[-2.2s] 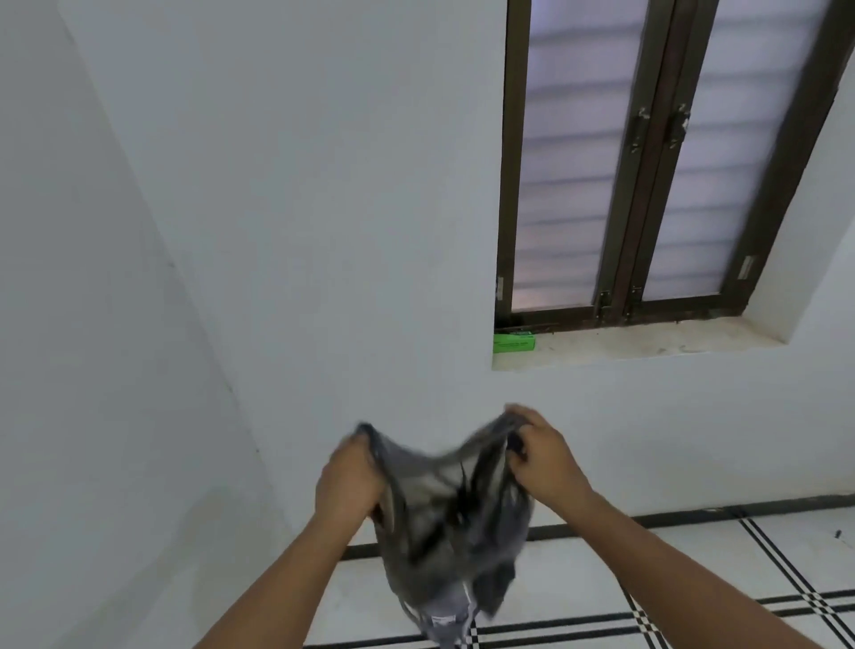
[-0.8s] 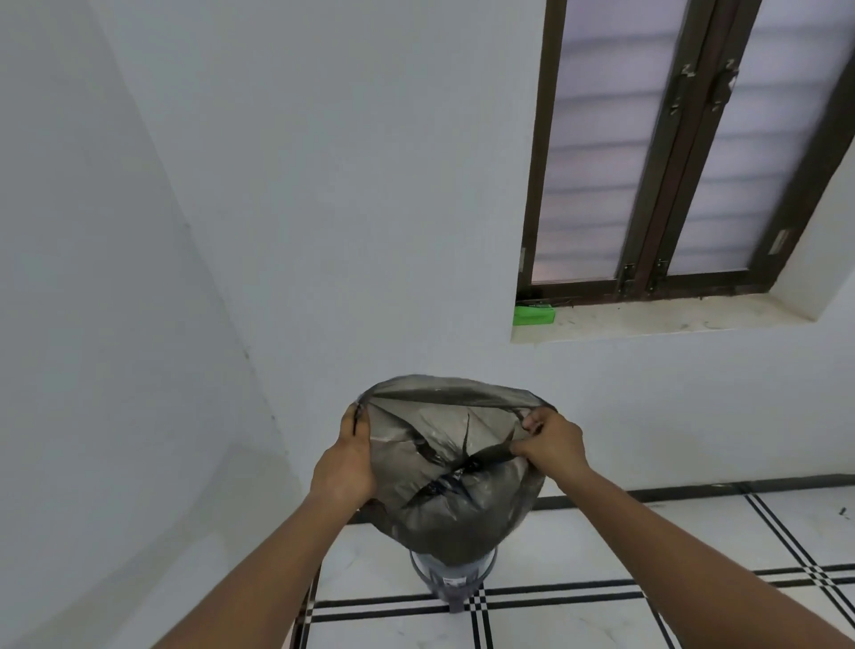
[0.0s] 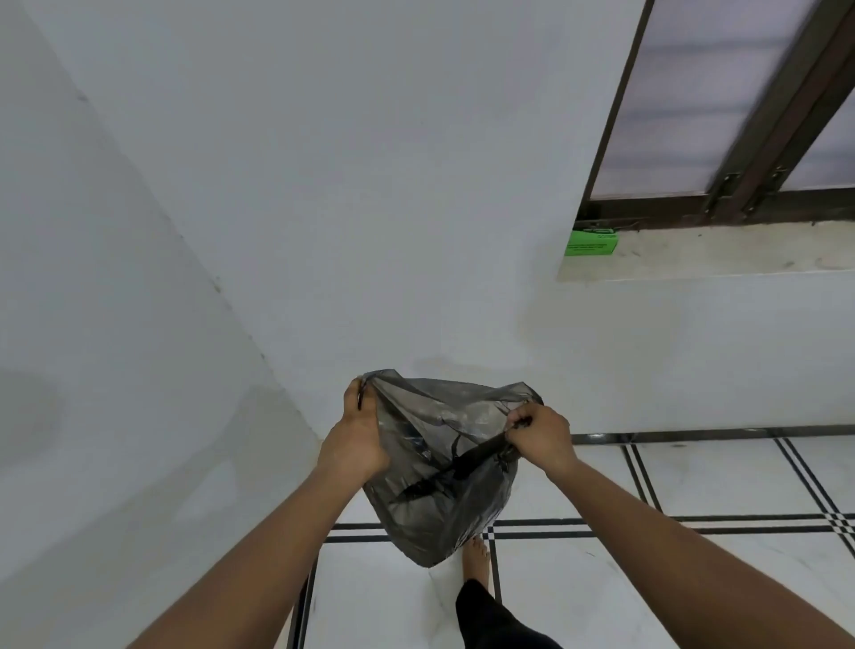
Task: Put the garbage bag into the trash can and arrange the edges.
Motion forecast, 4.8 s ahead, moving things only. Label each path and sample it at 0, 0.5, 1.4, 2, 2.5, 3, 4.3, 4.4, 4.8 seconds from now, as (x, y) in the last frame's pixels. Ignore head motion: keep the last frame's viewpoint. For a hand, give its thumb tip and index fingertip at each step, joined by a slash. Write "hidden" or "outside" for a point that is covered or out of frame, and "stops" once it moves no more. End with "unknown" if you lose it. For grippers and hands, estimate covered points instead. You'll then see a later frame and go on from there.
black garbage bag: (444, 462) (455, 441) (449, 465) (462, 465) (461, 461) (459, 461) (457, 470) stops
left hand: (383, 455)/(368, 382) (402, 452)/(393, 397) (417, 480)/(417, 445) (425, 464)/(428, 440) (414, 456)/(424, 447) (414, 475)/(423, 468) (442, 506)/(419, 471) (438, 510)/(417, 473) (425, 504)/(417, 480)
right hand: (513, 435)/(505, 425) (506, 438)/(502, 422) (482, 452)/(483, 463) (489, 444)/(492, 444) (497, 437)/(491, 445) (505, 459)/(498, 459) (505, 492)/(498, 467) (507, 495)/(503, 469) (511, 486)/(504, 472)

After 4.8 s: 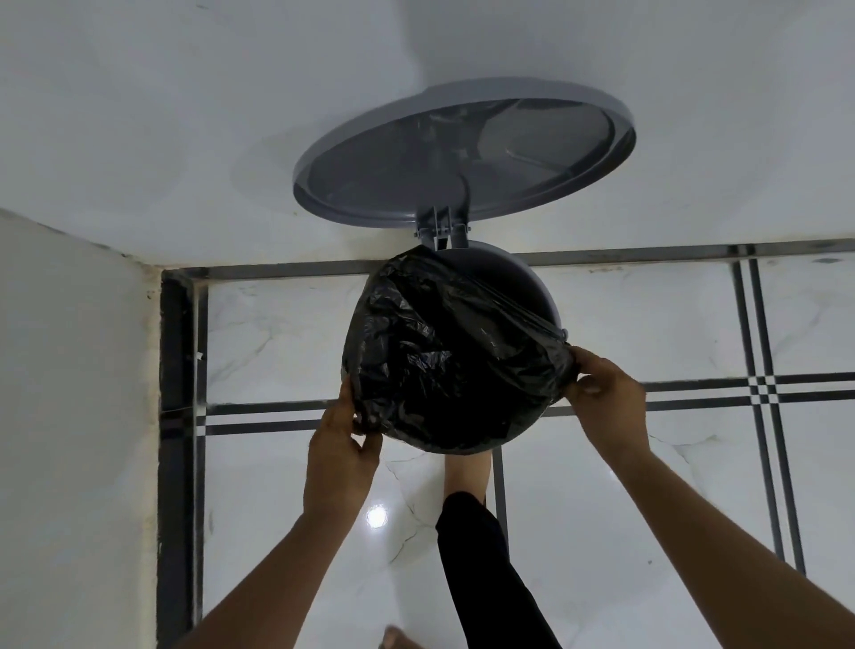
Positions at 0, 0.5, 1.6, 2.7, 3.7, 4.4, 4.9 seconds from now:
left hand: (376, 426)/(354, 375) (350, 387)/(363, 389) (350, 365)/(368, 369) (356, 347)/(361, 348) (358, 377)/(357, 369) (411, 451)/(386, 368) (373, 399)/(370, 391)
right hand: (569, 383)/(555, 352) (570, 351)/(562, 354) (577, 354)/(572, 353) (554, 267)/(555, 264) (581, 339)/(576, 334) (561, 413)/(542, 372) (564, 388)/(548, 379)

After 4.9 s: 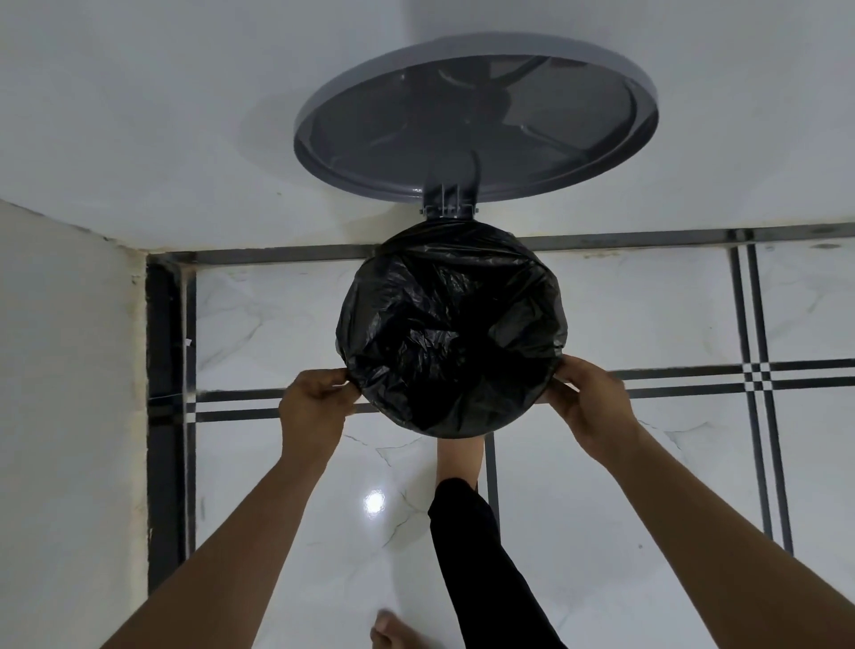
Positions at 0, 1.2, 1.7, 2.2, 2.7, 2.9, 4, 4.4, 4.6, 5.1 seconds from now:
left hand: (360, 384)/(357, 377) (346, 351)/(351, 354) (360, 351)/(361, 353) (391, 250)/(386, 227) (380, 239)/(391, 241) (385, 249)/(393, 241) (358, 376)/(362, 364) (345, 359)/(358, 359) (349, 346)/(364, 343) (349, 342)/(360, 347)
right hand: (555, 373)/(539, 365) (563, 338)/(551, 350) (572, 326)/(544, 352) (531, 261)/(520, 246) (531, 245)/(507, 242) (531, 247)/(509, 240) (557, 343)/(551, 347) (566, 321)/(535, 344) (570, 322)/(536, 346) (454, 341)/(445, 336)

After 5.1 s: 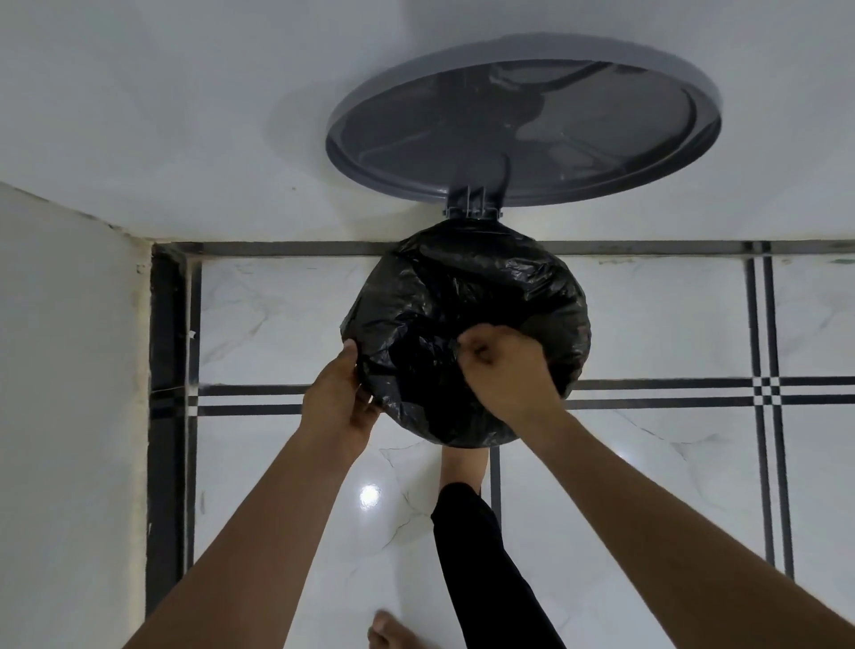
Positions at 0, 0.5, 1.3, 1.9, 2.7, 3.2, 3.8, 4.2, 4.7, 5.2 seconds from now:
black garbage bag: (466, 332) (467, 332) (473, 332) (472, 333) (465, 333) (465, 335) (470, 333) (470, 333) (468, 334) (486, 362)
left hand: (361, 345)/(372, 350) (357, 343)/(370, 348) (358, 343)/(367, 345) (357, 342)/(368, 346) (362, 349)/(370, 352) (374, 403)/(370, 358) (360, 356)/(365, 362) (360, 368)/(361, 358) (349, 348)/(363, 358) (462, 244)/(427, 160)
right hand: (470, 349)/(461, 342) (462, 342)/(457, 335) (462, 356)/(465, 349) (452, 351)/(454, 351) (569, 371)/(561, 358) (575, 391)/(559, 371) (577, 359)/(567, 355) (584, 349)/(563, 359) (586, 335)/(549, 359) (679, 222)/(691, 199)

